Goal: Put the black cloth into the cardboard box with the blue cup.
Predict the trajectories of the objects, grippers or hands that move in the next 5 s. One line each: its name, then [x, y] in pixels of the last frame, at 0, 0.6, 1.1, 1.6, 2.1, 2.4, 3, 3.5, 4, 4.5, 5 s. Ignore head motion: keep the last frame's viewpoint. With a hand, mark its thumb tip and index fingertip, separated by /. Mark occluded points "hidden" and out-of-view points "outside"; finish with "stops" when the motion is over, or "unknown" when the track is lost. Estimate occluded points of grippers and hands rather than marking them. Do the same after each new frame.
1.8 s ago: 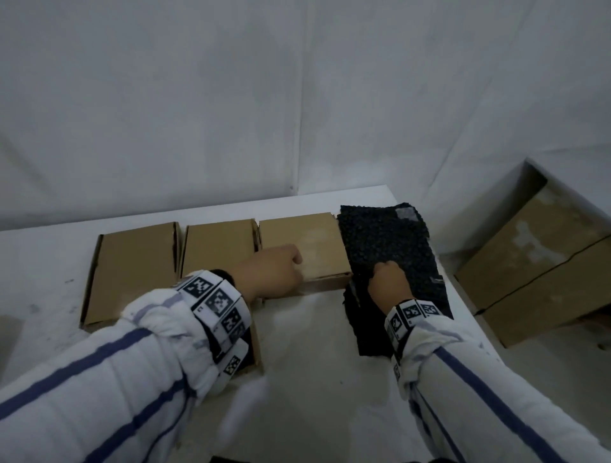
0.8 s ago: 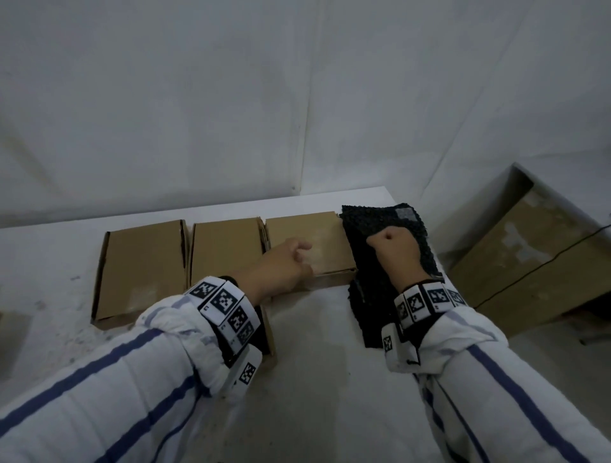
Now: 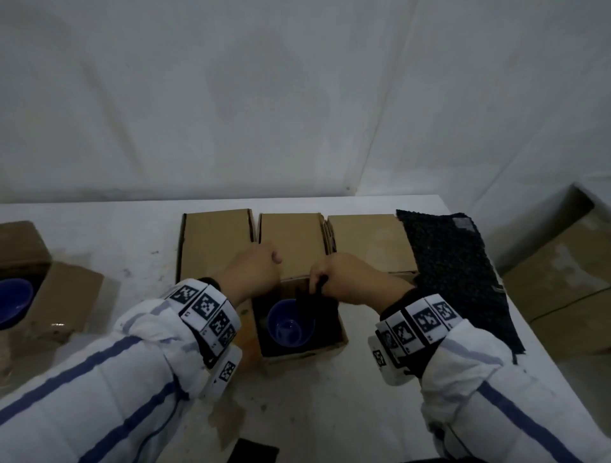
small black cloth: [449, 262] [449, 262] [449, 262] [453, 259] [389, 271] [326, 261] [318, 329] hidden hidden hidden hidden
small black cloth: hidden hidden hidden hidden [452, 255] [452, 255] [452, 255] [452, 255] [452, 255] [444, 263] [307, 242]
left hand: [275, 274]/[279, 262] [266, 279]/[270, 275] [389, 264]/[396, 259] [409, 267]/[408, 256] [371, 246]/[380, 233] [314, 254]/[318, 236] [255, 300]/[268, 291] [289, 269]/[289, 251] [403, 275]/[396, 259] [427, 268]/[404, 226] [312, 234]/[305, 229]
right hand: [320, 286]/[308, 290] [322, 330]/[318, 328] [435, 278]/[442, 274] [442, 263]/[445, 270] [369, 238]/[375, 230] [322, 264]/[301, 223] [313, 333]/[322, 327] [341, 291]/[330, 294] [425, 290]/[439, 284] [430, 246]/[448, 252] [311, 247]/[301, 210]

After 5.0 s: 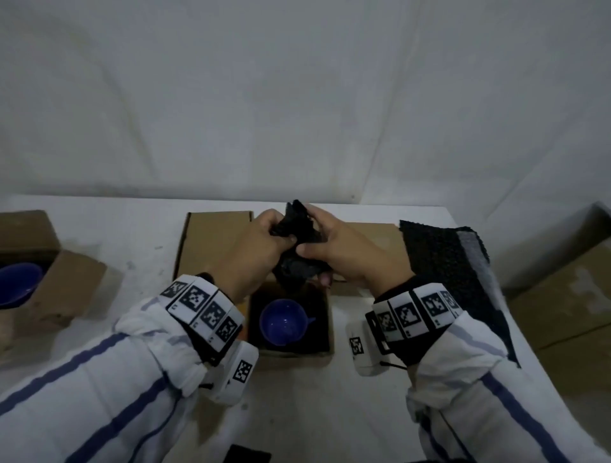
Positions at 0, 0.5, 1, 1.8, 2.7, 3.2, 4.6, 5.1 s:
small black cloth: [294, 244] [256, 277] [261, 301] [265, 305] hidden hidden hidden hidden
small black cloth: [441, 263] [441, 263] [441, 263] [441, 263] [441, 263] [441, 263] [415, 259] [330, 266]
cardboard box with blue cup: [291, 325] [291, 325] [264, 329] [272, 323] [287, 307] stops
left hand: [299, 237]/[292, 231] [252, 291]/[255, 280] [240, 298]/[256, 289] [248, 284]/[265, 290] [303, 255]/[304, 242] [401, 273]/[395, 264] [440, 285]/[424, 242] [316, 252]/[316, 234]
right hand: [297, 250]/[291, 213] [269, 281]/[262, 271] [272, 303]/[265, 299] [295, 305]/[274, 304] [334, 265]/[324, 262] [431, 299]/[437, 292] [434, 256]/[426, 251] [331, 260]/[323, 240]

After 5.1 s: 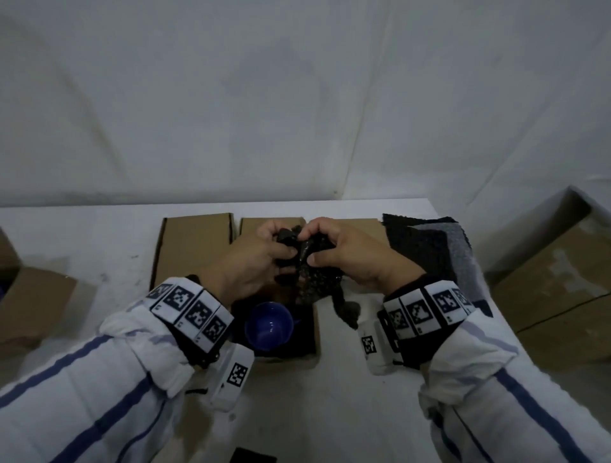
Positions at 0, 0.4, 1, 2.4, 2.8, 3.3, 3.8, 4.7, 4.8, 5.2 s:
small black cloth: [310, 267] [263, 294] [242, 334] hidden hidden hidden hidden hidden hidden hidden
small black cloth: [425, 253] [425, 253] [425, 253] [430, 266] [356, 265] [241, 305] [241, 349] [248, 351] [247, 353] hidden
cardboard box with blue cup: [279, 332] [279, 332] [260, 334] hidden [284, 332] stops
left hand: [294, 254]/[292, 237] [239, 294]/[245, 274] [229, 301]/[244, 287] [384, 285]/[377, 253] [352, 250]/[359, 239] [236, 297]/[243, 273] [238, 326]/[255, 325] [246, 348]/[224, 347] [244, 354]/[231, 349] [293, 294]/[297, 302]
right hand: [309, 262]/[299, 242] [271, 287]/[263, 283] [248, 333]/[242, 337] [415, 271]/[425, 280] [345, 243]/[356, 232] [267, 308]/[259, 294] [279, 348]/[261, 346] [286, 347]/[298, 352] [295, 358]/[306, 360] [328, 288]/[314, 288]

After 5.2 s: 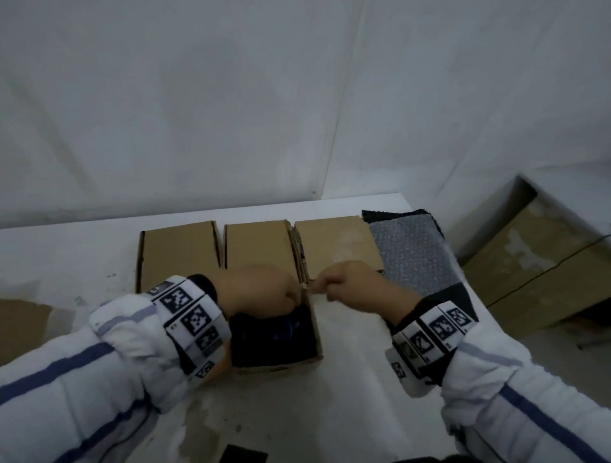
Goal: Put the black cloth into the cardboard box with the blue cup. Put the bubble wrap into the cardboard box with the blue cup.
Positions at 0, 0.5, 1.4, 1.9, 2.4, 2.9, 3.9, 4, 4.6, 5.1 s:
clear bubble wrap sheet: [412, 254] [412, 254] [333, 257] [269, 272] [273, 296] [276, 307] [277, 323] [279, 323] [275, 324] [284, 322]
left hand: [295, 295]/[298, 303] [367, 272]/[365, 274] [334, 239]/[343, 245] [223, 241]/[227, 248] [232, 271]/[225, 268] [233, 278]/[218, 271] [253, 345]/[258, 315] [254, 350]/[260, 319] [256, 345]/[258, 315] [254, 361]/[262, 338]
right hand: [327, 287]/[313, 288] [394, 291]/[397, 285] [371, 239]/[374, 244] [318, 251]/[321, 236] [312, 265]/[314, 270] [314, 278]/[311, 284] [293, 323]/[291, 314] [299, 321]/[300, 314] [286, 328]/[279, 308] [319, 310]/[317, 310]

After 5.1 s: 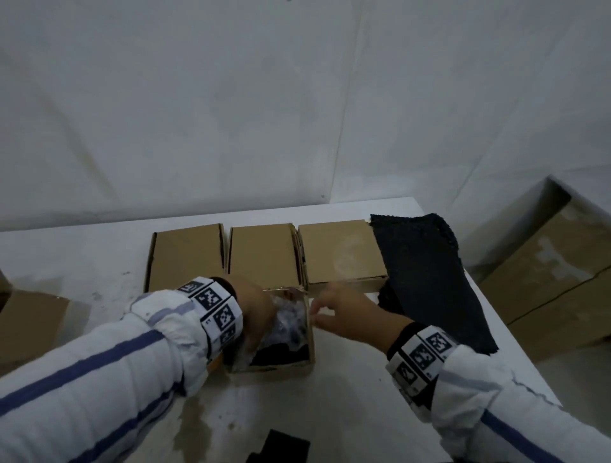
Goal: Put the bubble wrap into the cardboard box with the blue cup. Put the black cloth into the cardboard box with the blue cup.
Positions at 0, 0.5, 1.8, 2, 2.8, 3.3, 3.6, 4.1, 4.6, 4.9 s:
large black cloth: [430, 277] [430, 277] [397, 277] [389, 276] [265, 253] [259, 295] [266, 303] [266, 321] [267, 331] [268, 328]
left hand: [243, 362]/[255, 339] [312, 283]/[309, 283] [377, 253]/[389, 254] [365, 249]/[372, 247] [223, 219]/[229, 212] [226, 311]/[220, 311] [233, 335]/[227, 273] [246, 368]/[241, 321] [247, 347]/[257, 310] [248, 351]/[251, 314]
right hand: [311, 314]/[311, 314] [339, 285]/[339, 288] [420, 255]/[439, 257] [417, 249]/[422, 247] [308, 231]/[301, 219] [296, 302]/[307, 304] [298, 333]/[307, 301] [288, 349]/[280, 308] [278, 341]/[273, 304] [285, 344]/[282, 311]

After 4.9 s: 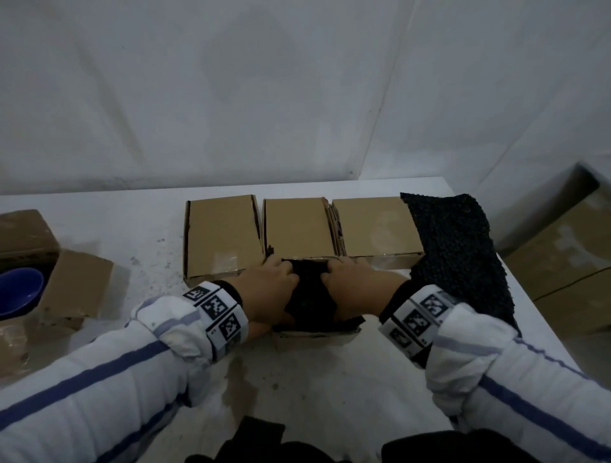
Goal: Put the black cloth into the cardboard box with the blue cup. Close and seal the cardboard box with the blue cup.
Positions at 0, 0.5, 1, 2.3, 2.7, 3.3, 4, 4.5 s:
large black cloth: [310, 298] [309, 303] [310, 301] [291, 295] [327, 316] [327, 316] hidden hidden
cardboard box with blue cup: [317, 323] [317, 323] [317, 323] [296, 314] [308, 326] [333, 309] [335, 303] [336, 304]
left hand: [296, 317]/[295, 283] [289, 305]/[297, 276] [293, 320]/[303, 276] [224, 245]/[230, 242] [307, 224]/[296, 230] [326, 265]/[336, 247] [335, 268]/[333, 257] [336, 268]/[333, 259]
right hand: [330, 313]/[324, 281] [326, 296]/[325, 279] [321, 324]/[313, 273] [294, 305]/[290, 270] [305, 260]/[305, 254] [364, 288]/[360, 283] [365, 291]/[371, 285] [362, 277]/[368, 288]

